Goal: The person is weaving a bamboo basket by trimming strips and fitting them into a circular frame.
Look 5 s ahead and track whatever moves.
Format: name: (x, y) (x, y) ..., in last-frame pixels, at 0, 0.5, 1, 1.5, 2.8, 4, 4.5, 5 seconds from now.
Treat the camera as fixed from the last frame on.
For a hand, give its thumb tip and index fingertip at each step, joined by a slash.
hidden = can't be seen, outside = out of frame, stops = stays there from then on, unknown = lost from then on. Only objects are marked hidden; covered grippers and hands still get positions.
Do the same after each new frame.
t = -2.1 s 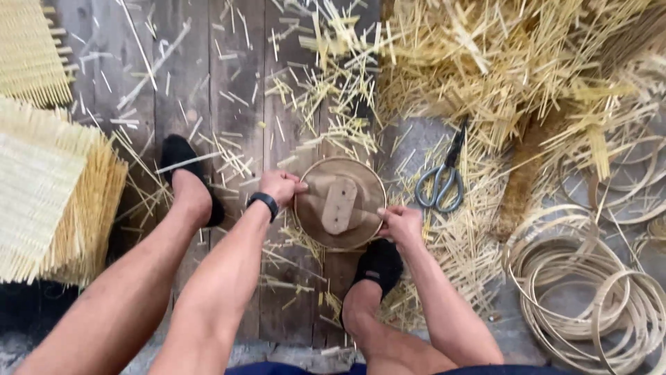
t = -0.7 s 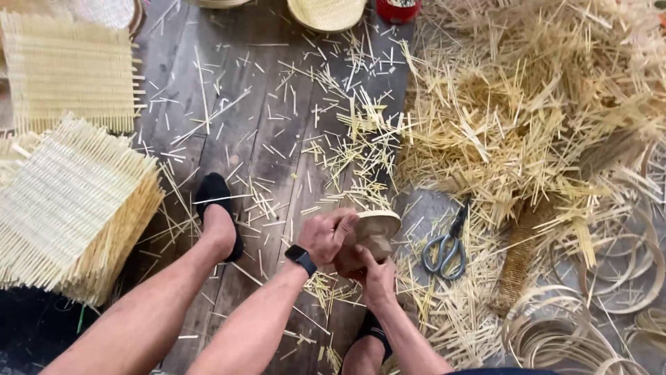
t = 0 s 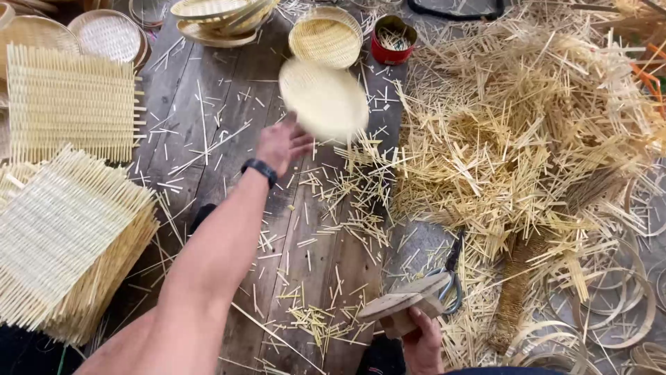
round wooden mold with handle: (404, 302) (348, 287) (342, 262) (328, 268) (328, 268) hidden hidden hidden
round woven bamboo basket: (324, 99) (298, 12) (298, 12) hidden hidden hidden hidden hidden
pale woven bamboo basket mat: (60, 231) (60, 231) (43, 217) (107, 209) (113, 100) (336, 275) (341, 268) (339, 264)
left hand: (294, 117)/(298, 128) (320, 265)/(315, 257) (97, 237)/(89, 231) (221, 241)/(170, 187) (111, 156)/(103, 139) (295, 272)/(290, 260) (325, 316)/(354, 280) (327, 323)/(356, 278)
right hand: (419, 312)/(410, 297) (399, 286)/(375, 277) (382, 279)/(377, 279) (412, 282)/(399, 282) (405, 294)/(393, 293) (377, 289)/(378, 282) (403, 293)/(415, 286) (536, 370)/(539, 370)

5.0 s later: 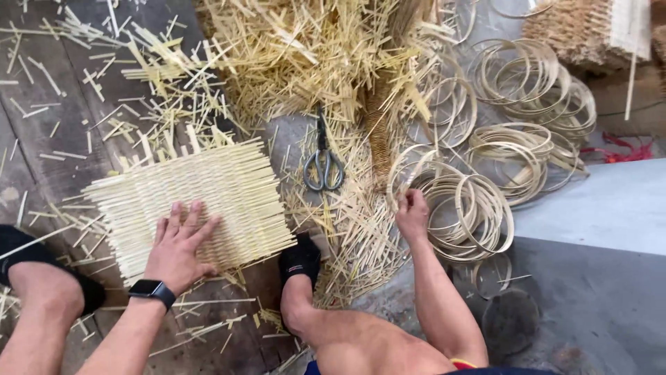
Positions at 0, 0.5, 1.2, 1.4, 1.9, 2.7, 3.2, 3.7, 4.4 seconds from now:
pale woven bamboo basket mat: (189, 211) (187, 213) (163, 231) (163, 231) (163, 231) (163, 231) (163, 231) (163, 231) (150, 215)
thin bamboo hoop: (418, 179) (481, 176) (249, 231) (249, 228) (223, 201) (214, 220) (208, 212) (215, 209) (206, 207)
left hand: (215, 271)/(220, 213) (212, 270)/(216, 213) (172, 193)/(179, 211) (166, 190)/(171, 212) (140, 186)/(154, 207) (153, 232)/(152, 226) (160, 231)/(154, 228) (168, 226)/(161, 223) (180, 173)/(180, 157)
right hand: (400, 196)/(404, 195) (488, 190)/(480, 189) (286, 165)/(295, 188) (276, 173)/(287, 198) (289, 151)/(294, 178) (255, 190)/(258, 187) (253, 192)/(257, 185) (258, 189)/(264, 183) (202, 267)/(172, 219)

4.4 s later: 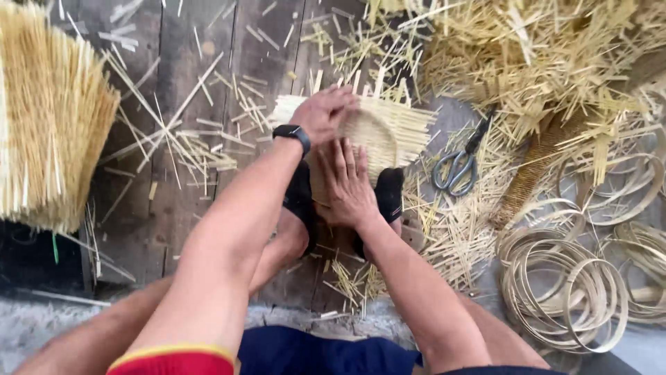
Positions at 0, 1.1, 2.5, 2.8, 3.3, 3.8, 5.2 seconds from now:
round wooden mold with handle: hidden hidden hidden hidden hidden (331, 173) (349, 188)
pale woven bamboo basket mat: (352, 151) (374, 170) (357, 182) (351, 203) (406, 182) (356, 193) (379, 195)
large metal scissors: (462, 161) (462, 161) (462, 161) (462, 161) (462, 161) (457, 195) (418, 193)
left hand: (353, 112)/(360, 96) (354, 141)/(356, 133) unknown
right hand: (316, 206)/(322, 149) (365, 169)/(368, 154) (322, 143)/(338, 136) (336, 146)/(344, 134) (493, 220)/(494, 220) (431, 203)/(438, 200) (415, 199)/(424, 194)

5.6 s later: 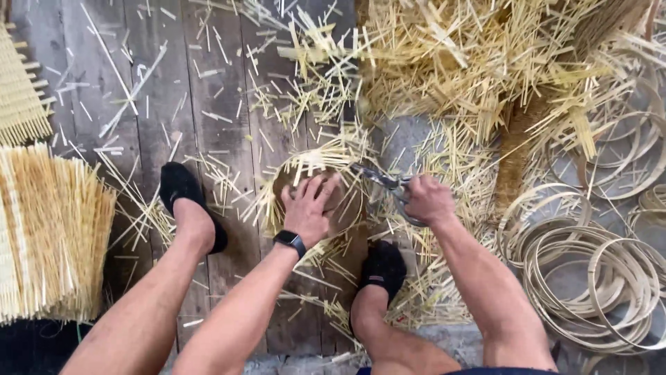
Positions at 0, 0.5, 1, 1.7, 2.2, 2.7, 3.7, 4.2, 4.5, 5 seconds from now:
round wooden mold with handle: (323, 200) (318, 199) (317, 198) (315, 205) (313, 202) (315, 206) (310, 206) (310, 211) stops
pale woven bamboo basket mat: (317, 196) (314, 196) (313, 197) (313, 203) (313, 200) (315, 204) (310, 206) (310, 211) stops
large metal scissors: (391, 185) (392, 186) (382, 186) (365, 183) (367, 195) (370, 195) (380, 193) (381, 189) (362, 182) (442, 148)
left hand: (324, 216)/(339, 176) (319, 222)/(345, 185) (341, 230)/(324, 173) (328, 237)/(324, 179) (324, 214)/(304, 169) (322, 224)/(322, 176) (335, 221)/(329, 192) (331, 244)/(337, 218) (328, 246)/(333, 225) (329, 242)/(333, 225)
right hand: (402, 188)/(416, 186) (399, 188)/(411, 180) (395, 188)/(406, 180) (384, 182)/(393, 174) (383, 191)/(394, 179) (391, 195)/(398, 179) (391, 186)/(400, 178) (403, 185)/(404, 184) (405, 185)/(398, 176) (444, 157)/(438, 159)

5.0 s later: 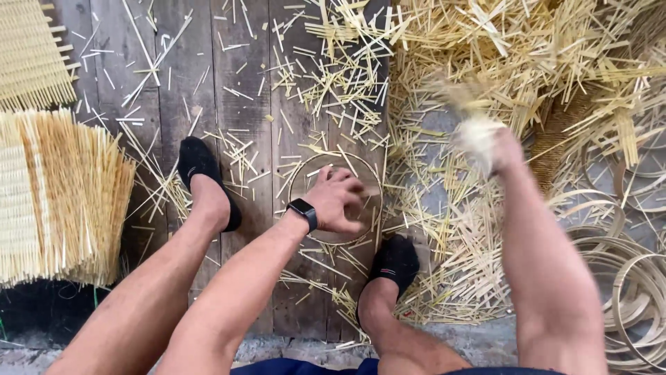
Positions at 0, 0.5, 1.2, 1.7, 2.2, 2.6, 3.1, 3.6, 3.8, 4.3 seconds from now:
round wooden mold with handle: (335, 198) (353, 211) (349, 197) (354, 191) (348, 189) (347, 187) (367, 198) (420, 208) (431, 214) (400, 196)
pale woven bamboo basket mat: (335, 198) (353, 208) (349, 197) (352, 195) (346, 191) (341, 189) (363, 184) (319, 159) (324, 114) outside
large metal scissors: (481, 141) (465, 181) stops
left hand: (351, 229)/(356, 212) (366, 158)/(356, 159) (311, 184)/(307, 180) (314, 198)/(318, 201) (330, 219)/(331, 212) (322, 220)/(319, 208) (341, 195)/(343, 178) (275, 142)/(283, 148) (274, 80)/(272, 89) (356, 163)/(355, 173)
right hand: (479, 150)/(472, 151) (407, 195)/(414, 196) (387, 208)/(387, 211) (390, 217)/(386, 220) (379, 218)/(375, 214) (380, 213)/(382, 210) (365, 208)/(368, 193) (438, 217)/(428, 199) (446, 221)/(445, 202) (420, 208)/(416, 190)

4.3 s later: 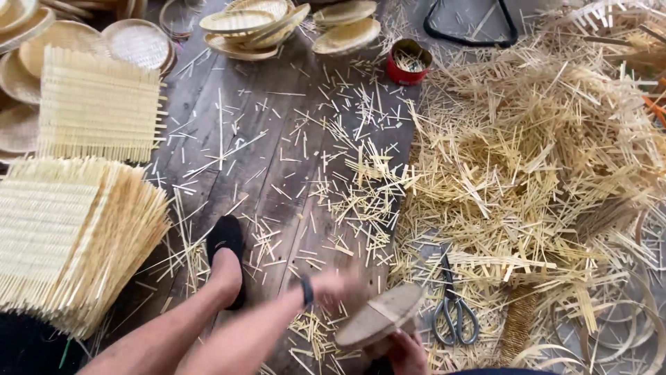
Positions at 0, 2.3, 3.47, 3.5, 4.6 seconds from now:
round wooden mold with handle: (381, 319) (361, 303) hidden hidden hidden
yellow woven bamboo mat: (101, 106) (194, 43) (342, 301) (341, 301) (329, 289)
left hand: (350, 277)/(346, 286) (121, 140)/(120, 122) (299, 295)/(292, 282) (299, 295)/(291, 280) (319, 351)/(322, 351)
right hand: (400, 333)/(397, 315) (454, 365)/(429, 363) (381, 319)/(385, 309) (381, 318)/(385, 309) (484, 362)/(507, 357)

